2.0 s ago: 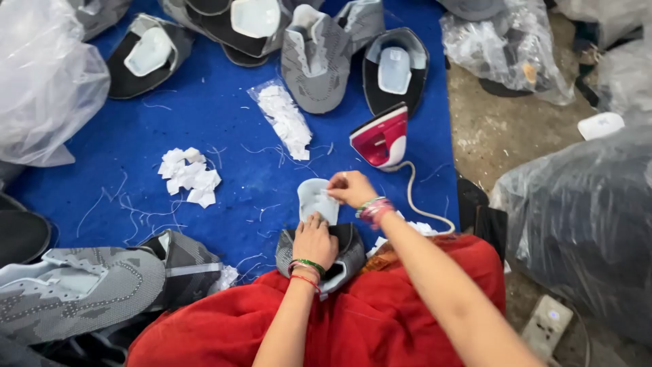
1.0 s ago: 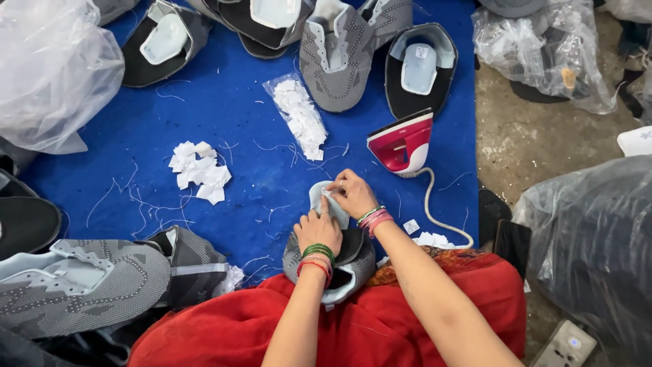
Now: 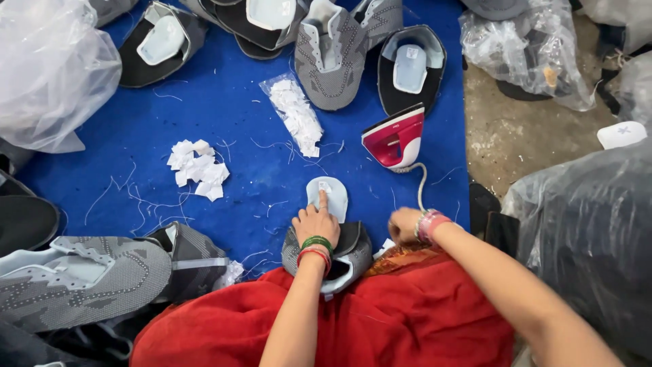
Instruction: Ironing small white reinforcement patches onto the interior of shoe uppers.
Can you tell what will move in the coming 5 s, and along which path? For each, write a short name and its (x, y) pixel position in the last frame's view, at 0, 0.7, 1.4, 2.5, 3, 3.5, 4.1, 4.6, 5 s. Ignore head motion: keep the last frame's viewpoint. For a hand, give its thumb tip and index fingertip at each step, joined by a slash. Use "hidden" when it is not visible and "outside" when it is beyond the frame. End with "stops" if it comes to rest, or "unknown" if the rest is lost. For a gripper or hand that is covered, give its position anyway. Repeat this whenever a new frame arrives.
pink and white electric iron: (396, 139) (365, 152) (367, 197) (358, 192) (347, 192) (353, 190) (361, 194) (397, 121) (400, 143)
left hand: (331, 217)/(322, 192) (331, 217)/(322, 192) (351, 227)/(331, 207) (361, 247)/(332, 216) stops
right hand: (399, 243)/(397, 240) (362, 166)/(382, 149) (342, 208)/(355, 190) (340, 199)/(352, 182) (330, 190)/(345, 174) (339, 188)/(356, 172) (346, 191)/(359, 173) (393, 130)/(405, 126) (394, 167)/(409, 154)

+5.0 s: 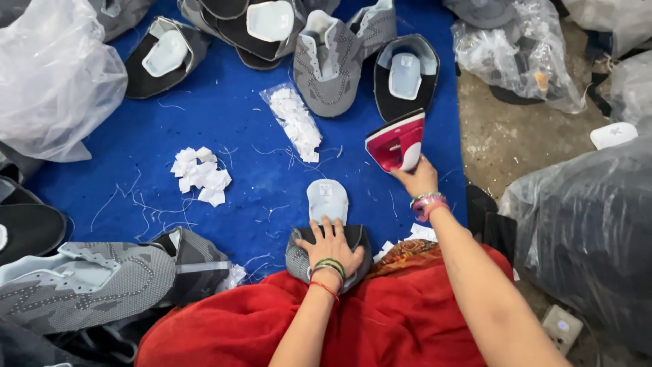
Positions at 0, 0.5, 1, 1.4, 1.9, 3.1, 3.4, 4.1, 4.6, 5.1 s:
grey knit shoe upper: (327, 248) (329, 245) (334, 175) (315, 229) hidden hidden hidden hidden hidden hidden
grey knit shoe upper: (199, 264) (199, 264) (199, 264) (199, 264) (200, 258) (333, 214) (350, 260) (320, 248) stops
left hand: (361, 249)/(335, 218) (362, 247)/(334, 215) (350, 215)/(345, 194) (197, 221)/(169, 216) (203, 252)/(187, 251) (340, 219)/(336, 201) (336, 199)/(325, 195) (205, 183)/(199, 174) (304, 185)/(309, 183) (315, 189)/(313, 185)
right hand: (392, 168)/(407, 155) (323, 191)/(323, 180) (389, 182)/(393, 170) (351, 194)/(339, 184) (320, 114)/(306, 106) (366, 170)/(354, 178) (373, 175)/(366, 172) (320, 262)/(301, 242) (321, 245)/(322, 219) (321, 249)/(330, 203)

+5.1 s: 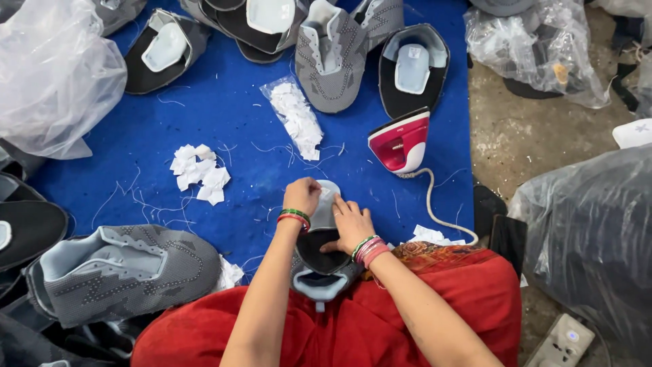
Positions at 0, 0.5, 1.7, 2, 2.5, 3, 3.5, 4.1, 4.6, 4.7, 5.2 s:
pink and white electric iron: (400, 143) (400, 143) (400, 143) (400, 143) (400, 143) (345, 193) (353, 186) (351, 214) (358, 196) (346, 213) (348, 204)
left hand: (319, 190)/(318, 186) (317, 193)/(318, 191) (313, 220)/(318, 197) (314, 220)/(318, 196) (313, 220)/(318, 197) (316, 224)/(320, 201) (364, 263)/(340, 232) (367, 269)/(344, 230) stops
right hand: (324, 253)/(335, 205) (326, 253)/(335, 202) (329, 249)/(327, 194) (329, 249)/(327, 194) (405, 171)/(439, 167) (330, 201)/(351, 177) (331, 200)/(348, 180) (341, 210)/(356, 190) (346, 194)/(365, 176) (337, 212)/(350, 190) (337, 203)/(352, 183)

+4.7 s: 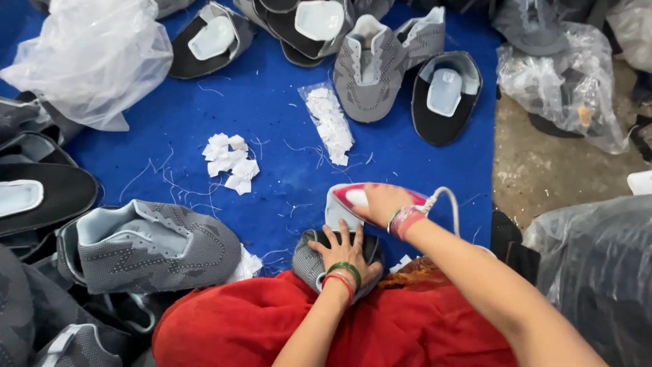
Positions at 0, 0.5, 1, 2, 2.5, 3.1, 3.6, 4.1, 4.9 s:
pink and white electric iron: (379, 206) (379, 200) (382, 194) (428, 144) stops
grey knit shoe upper: (338, 257) (338, 256) (337, 256) (336, 252) (327, 237) hidden hidden hidden hidden
grey knit shoe upper: (157, 247) (157, 247) (157, 247) (157, 247) (157, 247) (142, 248) (237, 212) (351, 202) (327, 244)
left hand: (379, 268)/(360, 224) (378, 269)/(359, 227) (376, 267)/(357, 226) (370, 261)/(350, 218) (340, 196)/(325, 185) (135, 211)/(105, 195) (184, 183)/(180, 168) (325, 186)/(307, 190) (274, 174)/(272, 174)
right hand: (356, 209)/(371, 191) (356, 202)/(372, 185) (357, 190)/(373, 176) (374, 197)/(375, 188) (370, 185)/(368, 176) (380, 242)/(379, 221) (307, 271)/(283, 233) (375, 195)/(349, 197) (334, 267)/(321, 245)

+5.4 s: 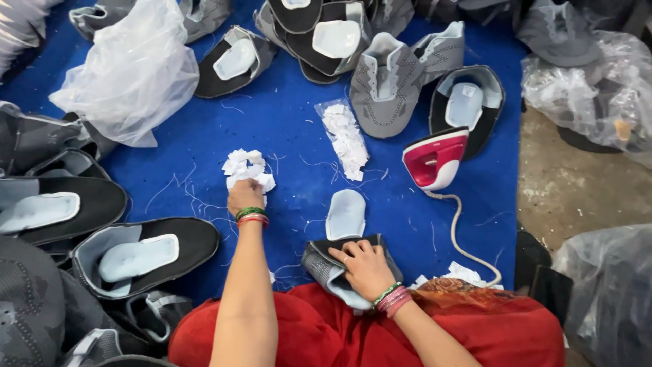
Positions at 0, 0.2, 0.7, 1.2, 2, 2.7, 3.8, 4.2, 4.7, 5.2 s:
pink and white electric iron: (436, 160) (436, 160) (436, 160) (436, 160) (436, 160) (436, 160) (381, 215) (390, 225) (387, 230) (388, 210)
grey knit shoe upper: (349, 261) (347, 261) (348, 269) (346, 270) (348, 272) (348, 268) (346, 275) (350, 277) stops
small white patch: hidden hidden (274, 203) (276, 217) stops
left hand: (260, 185)/(257, 184) (254, 179)/(251, 178) (257, 169)/(253, 172) (348, 202)/(347, 201) (335, 229)/(346, 207) (338, 230)/(346, 210) (384, 277)/(364, 244) (387, 278)/(363, 243) (387, 289)/(365, 243) (387, 290)/(366, 244)
right hand: (348, 271)/(331, 250) (348, 271)/(330, 249) (335, 289)/(335, 256) (355, 260)/(362, 215) (356, 261)/(354, 213) (426, 188)/(458, 189) (357, 225)/(371, 207) (366, 233)/(377, 212) (366, 233)/(376, 213) (362, 220)/(375, 205)

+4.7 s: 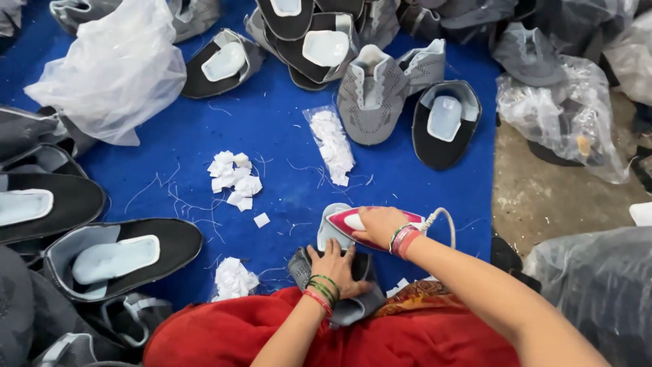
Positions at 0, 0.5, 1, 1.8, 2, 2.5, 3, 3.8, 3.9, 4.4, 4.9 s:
pink and white electric iron: (374, 228) (374, 207) (372, 226) (438, 185) (431, 188) (431, 182) stops
grey knit shoe upper: (120, 257) (120, 257) (120, 257) (120, 257) (120, 257) (167, 199) (372, 196) (334, 239) (334, 241) (332, 242) (328, 253)
left hand: (371, 287)/(350, 242) (372, 288)/(351, 243) (369, 291)/(350, 243) outside/(326, 0) (234, 222)/(231, 195) (168, 206)/(169, 189) (318, 188)/(341, 170) (329, 211)/(325, 195) (339, 221)/(333, 203) (347, 230)/(344, 217) (349, 244)/(348, 234)
right hand: (350, 232)/(360, 212) (346, 220)/(360, 205) (349, 227)/(362, 211) (433, 191)/(440, 186) (422, 202)/(433, 197) (407, 231)/(411, 231) (397, 205)/(378, 197) (331, 267)/(328, 246) (337, 277)/(329, 257) (435, 255)/(435, 249) (404, 240)/(403, 238)

